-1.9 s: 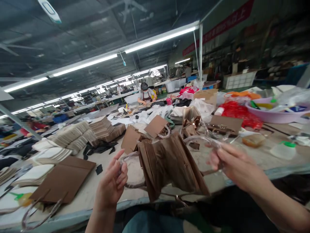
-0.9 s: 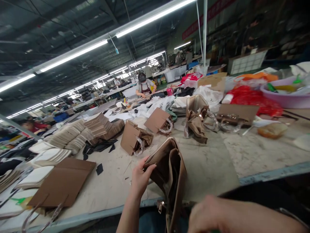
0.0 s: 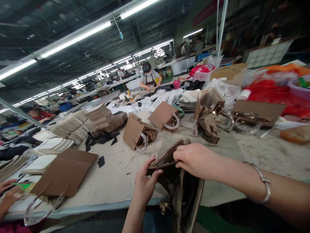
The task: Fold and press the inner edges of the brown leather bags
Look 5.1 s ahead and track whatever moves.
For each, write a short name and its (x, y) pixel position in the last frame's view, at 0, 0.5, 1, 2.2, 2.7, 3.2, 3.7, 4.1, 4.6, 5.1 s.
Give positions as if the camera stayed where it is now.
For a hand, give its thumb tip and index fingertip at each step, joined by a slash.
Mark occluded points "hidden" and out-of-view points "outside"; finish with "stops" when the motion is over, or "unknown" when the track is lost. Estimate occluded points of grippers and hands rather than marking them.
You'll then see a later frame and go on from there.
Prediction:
brown leather handbag: (179, 183) (178, 184) (179, 182) (181, 182) (183, 184) (186, 181) (186, 181) (189, 180) stops
left hand: (159, 168)/(155, 157) (160, 166)/(159, 160) (160, 164)/(160, 159) (167, 163)/(168, 161) (166, 165)/(167, 162) (167, 166)/(167, 163) (168, 166)/(168, 165) (176, 163)/(173, 152) (178, 148)/(173, 155) (184, 151)/(182, 149)
right hand: (177, 164)/(179, 163) (177, 151)/(182, 152) (177, 148)/(181, 148) (177, 147)/(182, 147) (182, 152)/(186, 148) (188, 143)/(186, 139) (186, 143)/(188, 143) (189, 141)/(190, 143) (194, 141)/(194, 139) (193, 138)/(192, 140)

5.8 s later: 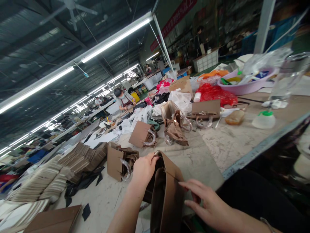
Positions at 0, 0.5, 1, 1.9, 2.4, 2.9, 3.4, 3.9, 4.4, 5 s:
brown leather handbag: (164, 193) (165, 192) (167, 191) (177, 195) (175, 197) (161, 192) (161, 186) (162, 184) (161, 185) (162, 188)
left hand: (156, 157)/(154, 158) (155, 154)/(153, 161) (152, 155)/(151, 162) (137, 182)/(134, 195) (135, 181)/(133, 194) unknown

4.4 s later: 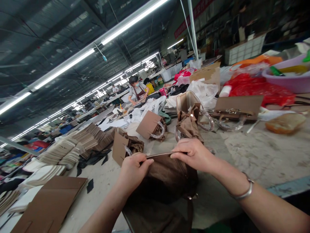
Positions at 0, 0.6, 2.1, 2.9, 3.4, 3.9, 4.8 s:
brown leather handbag: (162, 189) (163, 193) (169, 198) (178, 196) (182, 195) (185, 194) (190, 199)
left hand: (151, 160)/(146, 169) (152, 160)/(146, 169) (162, 162)/(159, 170) (162, 172)/(161, 163) (162, 161)/(159, 167) (162, 160)/(160, 166) (164, 166)/(166, 164)
right hand: (171, 155)/(172, 157) (167, 157)/(173, 161) (175, 166)/(166, 151) (179, 157)/(184, 163) (177, 161)/(181, 159) (171, 156)/(176, 161) (181, 155)/(187, 159)

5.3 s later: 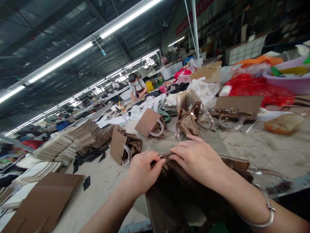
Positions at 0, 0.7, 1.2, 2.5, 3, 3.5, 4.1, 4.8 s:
left hand: (163, 161)/(160, 165) (151, 170)/(153, 151) (159, 161)/(159, 159) (157, 158)/(157, 162) (159, 164)/(157, 155) (158, 161)/(160, 160) (158, 161)/(161, 162) (158, 161)/(158, 167)
right hand: (172, 156)/(173, 156) (174, 154)/(178, 160) (175, 154)/(179, 160) (167, 155)/(169, 159) (167, 155)/(169, 158) (167, 155)/(168, 156) (165, 158)/(158, 149) (166, 158)/(164, 155)

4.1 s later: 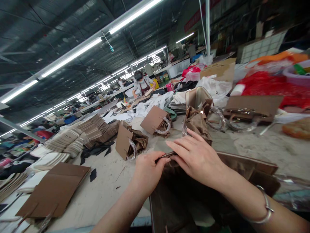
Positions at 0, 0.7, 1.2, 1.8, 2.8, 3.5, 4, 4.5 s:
brown leather handbag: (203, 194) (202, 195) (205, 197) (204, 197) (174, 200) outside (155, 194) (159, 200)
left hand: (167, 157)/(169, 159) (166, 158)/(167, 164) (167, 158)/(167, 164) (162, 162)/(164, 163) (146, 156)/(146, 162) unknown
right hand: (175, 155)/(167, 145) (176, 155)/(174, 152) (178, 159)/(174, 158) (179, 155)/(178, 155) unknown

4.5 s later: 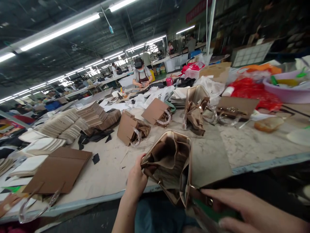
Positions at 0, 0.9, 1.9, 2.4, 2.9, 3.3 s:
brown leather handbag: (170, 167) (167, 162) (169, 161) stops
left hand: (150, 166)/(146, 154) (141, 165)/(146, 153) (149, 156)/(151, 152) (148, 155)/(149, 152) stops
right hand: (221, 217)/(200, 189) (172, 144)/(171, 146) (168, 142)/(172, 143) (165, 138)/(170, 139) (164, 137)/(169, 138) (164, 136)/(167, 133)

